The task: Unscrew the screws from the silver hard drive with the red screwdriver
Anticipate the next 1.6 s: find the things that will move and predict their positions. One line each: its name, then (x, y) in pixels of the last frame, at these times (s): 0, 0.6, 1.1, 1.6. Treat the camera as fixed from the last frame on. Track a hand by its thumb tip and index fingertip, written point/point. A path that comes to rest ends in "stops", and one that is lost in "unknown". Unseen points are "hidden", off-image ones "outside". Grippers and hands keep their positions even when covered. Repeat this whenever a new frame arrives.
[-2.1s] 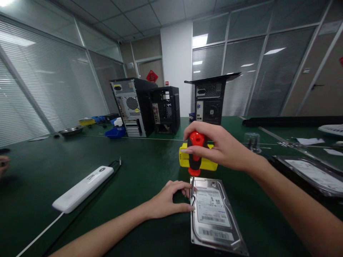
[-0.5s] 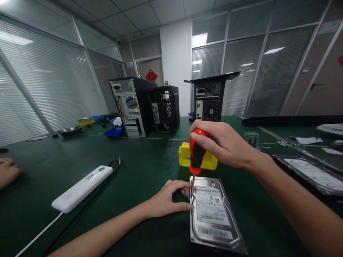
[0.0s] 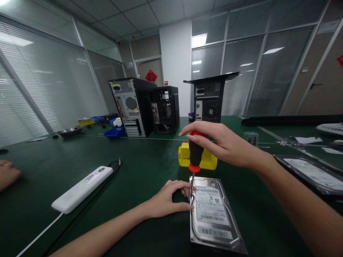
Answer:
right hand: (190, 139)/(181, 137) (191, 145)/(182, 133) (189, 144)/(181, 129) (189, 143)/(184, 131)

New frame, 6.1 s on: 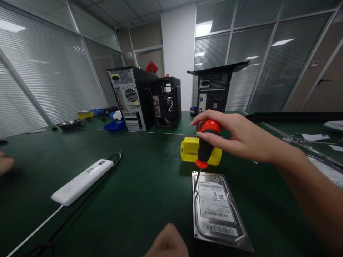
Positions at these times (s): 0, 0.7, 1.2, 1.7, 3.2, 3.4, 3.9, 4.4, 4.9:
red and black screwdriver: (204, 151) (205, 151) (203, 152) (204, 153) (209, 157) (211, 155) (208, 153) stops
right hand: (199, 139)/(192, 128) (200, 138)/(193, 127) (198, 141)/(188, 126) (203, 142)/(188, 127) (199, 143)/(190, 133) (207, 136)/(196, 132) (203, 136)/(191, 133) (204, 133)/(192, 132) (200, 135)/(188, 131)

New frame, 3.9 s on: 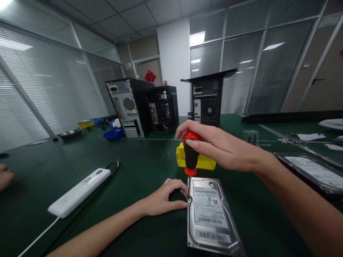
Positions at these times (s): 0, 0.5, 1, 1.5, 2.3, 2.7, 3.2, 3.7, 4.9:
left hand: (190, 207)/(188, 199) (189, 206)/(188, 199) (186, 195)/(188, 200) (186, 193)/(187, 197) (184, 195)/(188, 198) (181, 198)/(187, 200) (183, 200)/(188, 200) (177, 180)/(181, 171) (191, 225)/(195, 196)
right hand: (185, 143)/(177, 141) (187, 140)/(178, 139) (182, 143)/(173, 139) (183, 141)/(175, 141) (181, 144)/(172, 138) (191, 145)/(182, 142) (188, 148)/(194, 148) (182, 135)/(183, 141) (188, 131)/(183, 145)

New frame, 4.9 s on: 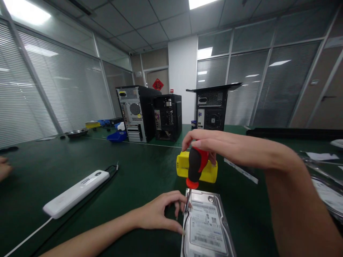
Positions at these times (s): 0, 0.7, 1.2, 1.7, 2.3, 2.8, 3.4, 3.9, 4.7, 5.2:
red and black screwdriver: (195, 172) (196, 169) (192, 169) (195, 169) (190, 169) (189, 167) (189, 169) (193, 171) (188, 169) (192, 167)
left hand: (186, 244)/(192, 211) (185, 243)/(193, 204) (186, 242)/(193, 197) (185, 242)/(193, 197) (187, 244)/(196, 203) (187, 233)/(197, 204) (187, 231)/(197, 203) stops
right hand: (188, 141)/(183, 155) (190, 142)/(192, 153) (183, 140)/(190, 155) (180, 145)/(188, 155) (178, 149)/(193, 158) (180, 141)/(178, 153) (179, 147)/(185, 156) (175, 149)/(181, 160) (175, 150)/(181, 154) (179, 144)/(183, 147)

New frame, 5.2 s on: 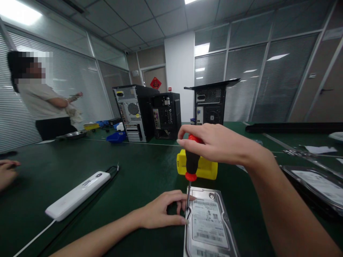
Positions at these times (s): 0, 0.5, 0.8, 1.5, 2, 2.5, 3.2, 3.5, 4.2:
red and black screwdriver: (192, 166) (187, 168) (189, 166) (184, 166) (181, 168) (185, 170) stops
right hand: (178, 143)/(182, 145) (169, 152)/(186, 152) (171, 148)/(185, 150) (168, 151)/(175, 146) (170, 139)/(172, 153) (165, 152)/(169, 155) (173, 144)/(170, 153) (173, 143)/(177, 153) (176, 140)/(184, 155)

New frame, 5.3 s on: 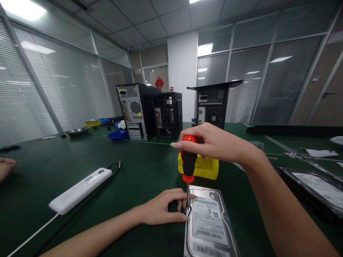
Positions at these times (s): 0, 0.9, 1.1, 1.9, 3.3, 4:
red and black screwdriver: (189, 166) (188, 166) (188, 166) (190, 166) (302, 87) (293, 89)
left hand: (190, 224)/(199, 198) (190, 222)/(199, 198) (190, 222)/(198, 198) (190, 177)/(193, 173) (194, 174)/(196, 170) (196, 176)/(197, 172)
right hand: (174, 147)/(186, 155) (176, 140)/(184, 152) (177, 144)/(178, 151) (180, 163)/(177, 144) (322, 46)/(331, 32) (306, 52)/(311, 29)

